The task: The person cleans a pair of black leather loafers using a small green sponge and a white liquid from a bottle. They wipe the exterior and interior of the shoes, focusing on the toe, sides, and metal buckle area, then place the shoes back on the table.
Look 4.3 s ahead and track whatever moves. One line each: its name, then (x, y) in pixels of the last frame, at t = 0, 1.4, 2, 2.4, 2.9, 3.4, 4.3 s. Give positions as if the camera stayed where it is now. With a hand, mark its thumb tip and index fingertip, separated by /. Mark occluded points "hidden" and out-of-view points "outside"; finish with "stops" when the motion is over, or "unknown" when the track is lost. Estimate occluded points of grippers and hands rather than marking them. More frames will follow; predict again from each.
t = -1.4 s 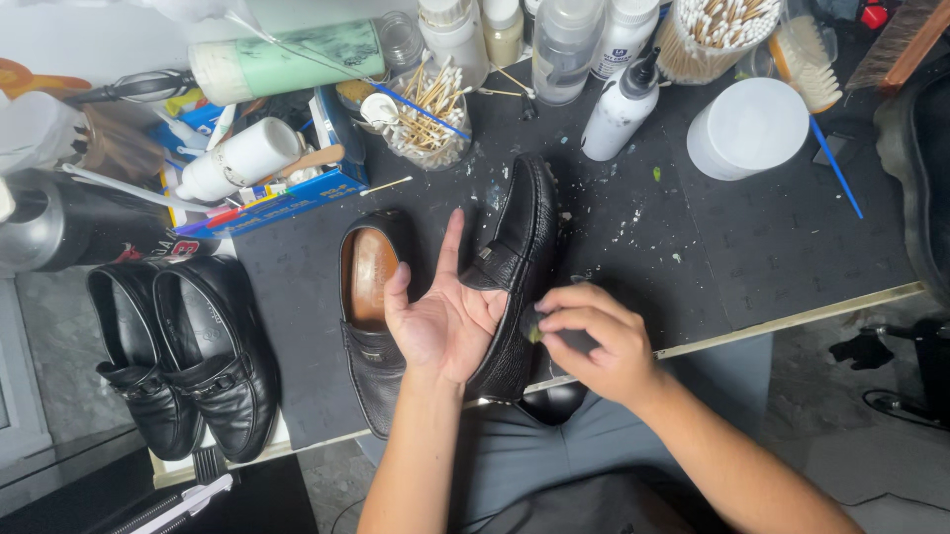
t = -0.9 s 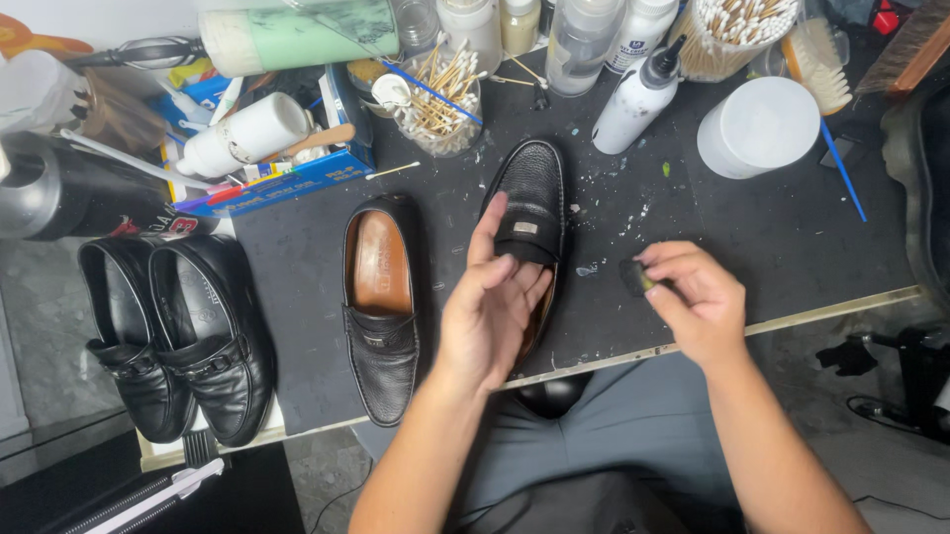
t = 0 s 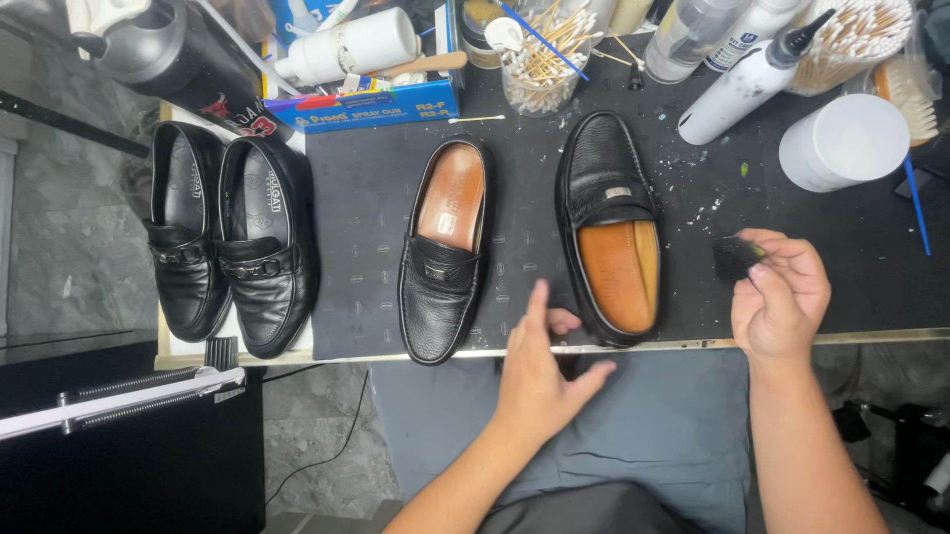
black loafer with tan insole: (610, 227) (616, 204) (626, 206) (653, 229) (605, 217) stops
small black-stained green sponge: (736, 258) (799, 232) (826, 226) (829, 228) (824, 237) (819, 246) (589, 226)
left hand: (608, 367)/(536, 283) (639, 221)/(624, 218) (659, 199)/(658, 198) (632, 235)/(645, 213) (590, 204)/(577, 190) (445, 277)/(431, 235) (594, 300)/(542, 202)
right hand: (755, 269)/(762, 253) (819, 248)/(826, 243) (847, 240)/(853, 232) (852, 241)/(855, 235) (843, 252)/(849, 244) (837, 261)/(844, 251) (612, 245)/(607, 222)

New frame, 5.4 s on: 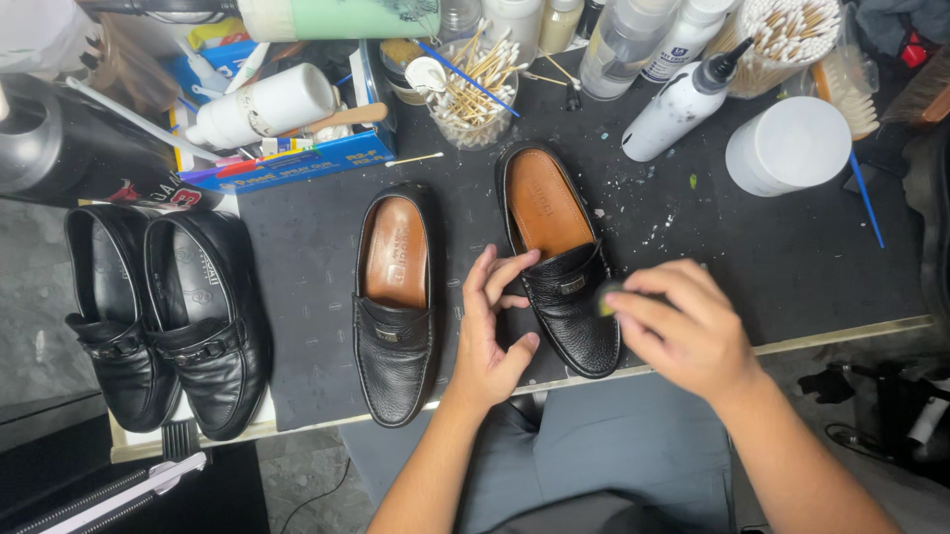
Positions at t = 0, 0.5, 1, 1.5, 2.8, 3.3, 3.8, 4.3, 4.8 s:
black loafer with tan insole: (558, 260) (562, 264) (556, 271) (372, 321) (343, 294) (345, 296) (348, 304) stops
black loafer with tan insole: (396, 304) (396, 304) (383, 317) (179, 470) (541, 260) stops
small black-stained green sponge: (609, 301) (669, 292) (511, 223) (316, 253) (624, 191) (623, 191) (630, 195) (612, 203) (636, 211)
left hand: (531, 336)/(490, 245) (515, 353)/(490, 282) (375, 305)/(375, 288) outside/(118, 480) (479, 339)/(388, 327) (417, 353)/(289, 362) (424, 373)/(289, 394) (575, 305)/(525, 218) (631, 255)/(617, 176)
right hand: (619, 311)/(611, 293) (674, 299)/(670, 280) (533, 220)/(525, 178) (336, 253)/(324, 209) (636, 202)/(642, 189) (639, 195)/(645, 188) (644, 199)/(650, 185) (628, 215)/(631, 200) (656, 215)/(657, 185)

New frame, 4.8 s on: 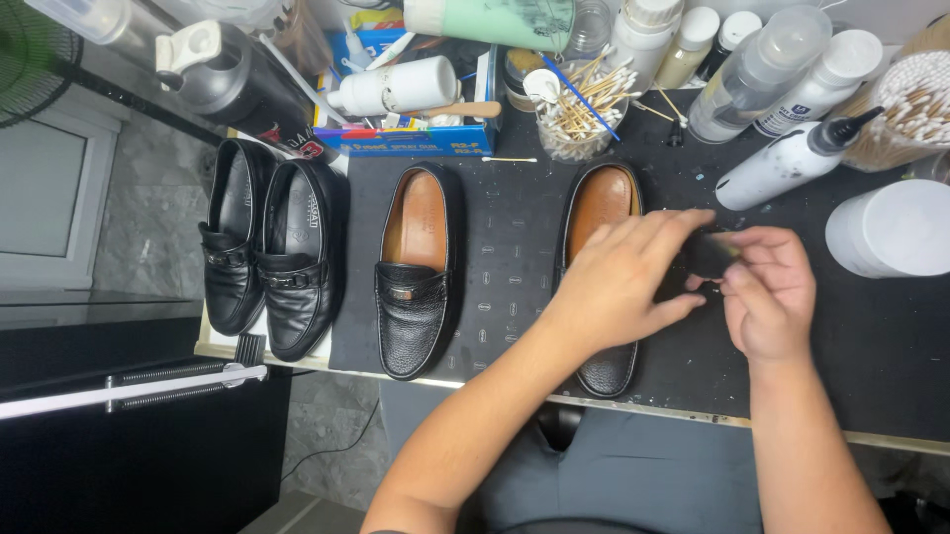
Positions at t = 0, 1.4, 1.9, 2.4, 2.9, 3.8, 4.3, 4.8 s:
white squeeze bottle with black nozzle: (784, 165) (869, 240) (844, 216) (836, 215) (833, 217) (823, 217) (834, 214) (880, 216)
left hand: (692, 296)/(697, 217) (711, 267)/(696, 219) (717, 267)/(697, 225) (722, 266)/(701, 224) (711, 266)/(693, 221) (708, 271)/(694, 225) (709, 270)/(695, 224) (716, 268)/(697, 225)
right hand: (729, 267)/(737, 238) (893, 254)/(908, 205) (822, 234)/(841, 195) (816, 235)/(830, 197) (884, 227)/(863, 190) (898, 203)/(845, 179) (912, 204)/(861, 178) (854, 228)/(868, 204)

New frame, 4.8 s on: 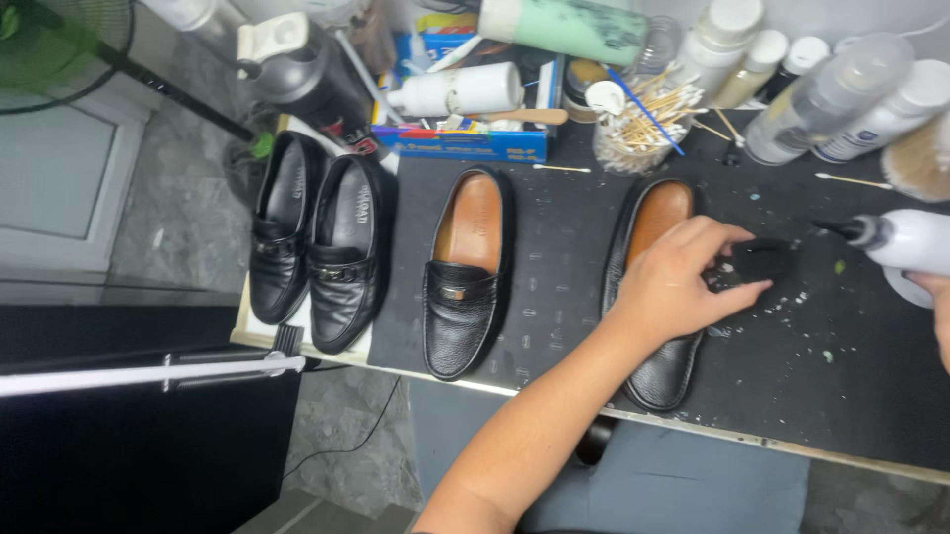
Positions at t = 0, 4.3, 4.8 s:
black buckle loafer with dark insole: (347, 252) (374, 245) (379, 338)
left hand: (762, 284)/(743, 240) (422, 214)/(398, 249) (270, 349)/(387, 311)
right hand: (885, 251)/(900, 228) (841, 225)/(833, 222) (844, 226)/(831, 224)

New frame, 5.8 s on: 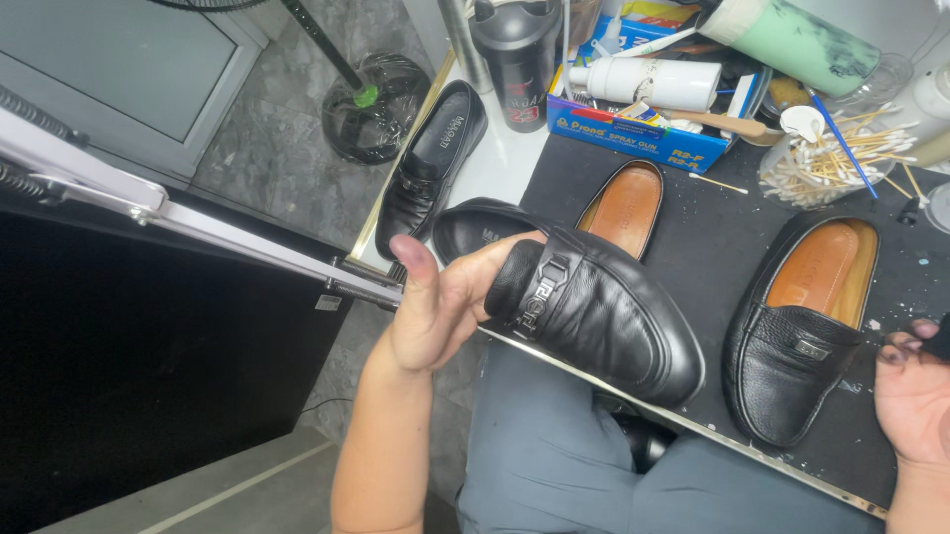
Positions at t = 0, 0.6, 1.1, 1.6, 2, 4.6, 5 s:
small black-stained green sponge: (940, 338) (947, 341) (936, 350) (928, 345) (930, 349) hidden (840, 332)
black buckle loafer with dark insole: (572, 301) (570, 266) (517, 231) (532, 271) (512, 259) (502, 229) (502, 229)
left hand: (393, 238)/(553, 240) (401, 245)/(550, 239) (399, 220)/(510, 202) (440, 185)/(520, 222) (479, 186)/(525, 228) (455, 253)/(445, 232) (654, 345)/(658, 314)
right hand: outside/(943, 351) outside/(942, 357) outside/(936, 361) (943, 372)/(930, 358) (948, 377)/(934, 364) (920, 362)/(914, 356) (868, 343)/(845, 322)

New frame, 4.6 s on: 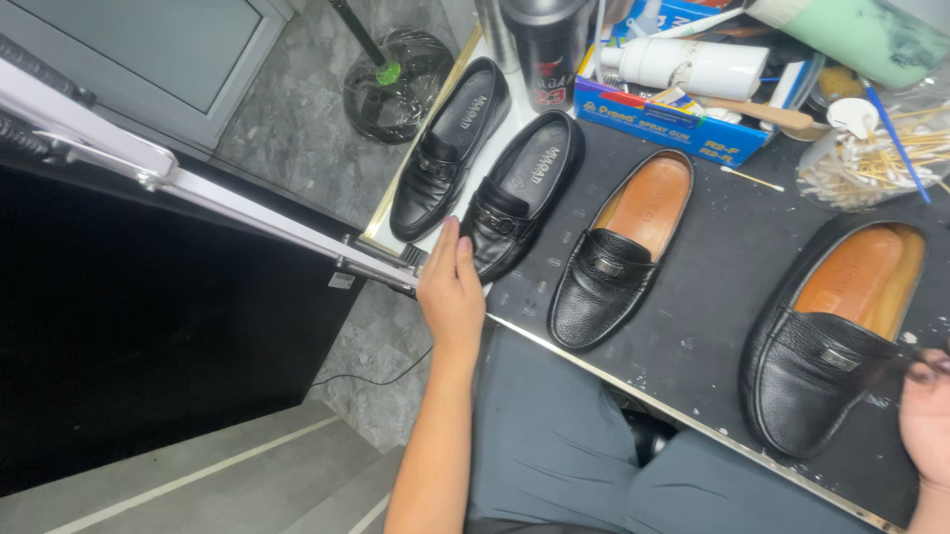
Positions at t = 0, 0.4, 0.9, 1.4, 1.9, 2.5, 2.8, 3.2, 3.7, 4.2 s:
black loafer with tan insole: (831, 334) (831, 334) (825, 360) (808, 360) (809, 362) (831, 367) (854, 379) (852, 390) (832, 389) (841, 382)
small black-stained green sponge: hidden (879, 330) (905, 360) (915, 333) (946, 312) (856, 347) (917, 261) (936, 264) outside (917, 383)
left hand: (463, 240)/(454, 219) (670, 342)/(675, 309) (833, 302)/(799, 330) (737, 285)/(721, 331) (738, 294)/(720, 331) (756, 304)/(734, 335) (788, 317)/(748, 341) (787, 329)/(750, 347) (770, 307)/(741, 344) (790, 309)/(753, 329)
right hand: outside (911, 343)/(885, 319) (928, 385)/(934, 357) (895, 348)/(934, 332) (918, 314)/(948, 302) (866, 350)/(890, 344) (915, 269)/(930, 264) (933, 258)/(942, 255) outside (909, 392)/(937, 391)

